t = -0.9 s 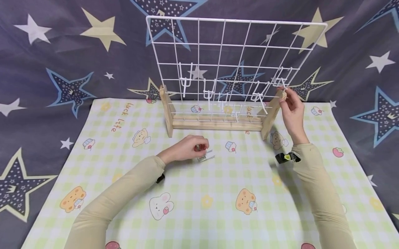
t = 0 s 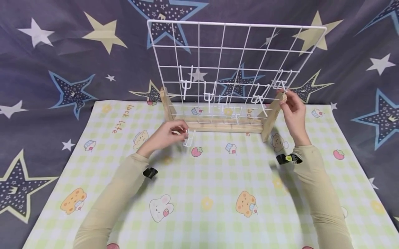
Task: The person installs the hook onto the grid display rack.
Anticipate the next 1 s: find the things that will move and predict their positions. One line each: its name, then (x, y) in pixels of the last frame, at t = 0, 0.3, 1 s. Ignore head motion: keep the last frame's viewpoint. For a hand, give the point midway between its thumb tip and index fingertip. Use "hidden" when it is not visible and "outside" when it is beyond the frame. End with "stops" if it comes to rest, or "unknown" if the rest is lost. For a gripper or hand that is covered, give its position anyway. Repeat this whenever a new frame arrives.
white wire hook: (189, 139) (183, 130) (173, 101)
left hand: (183, 134) (176, 125) (165, 97)

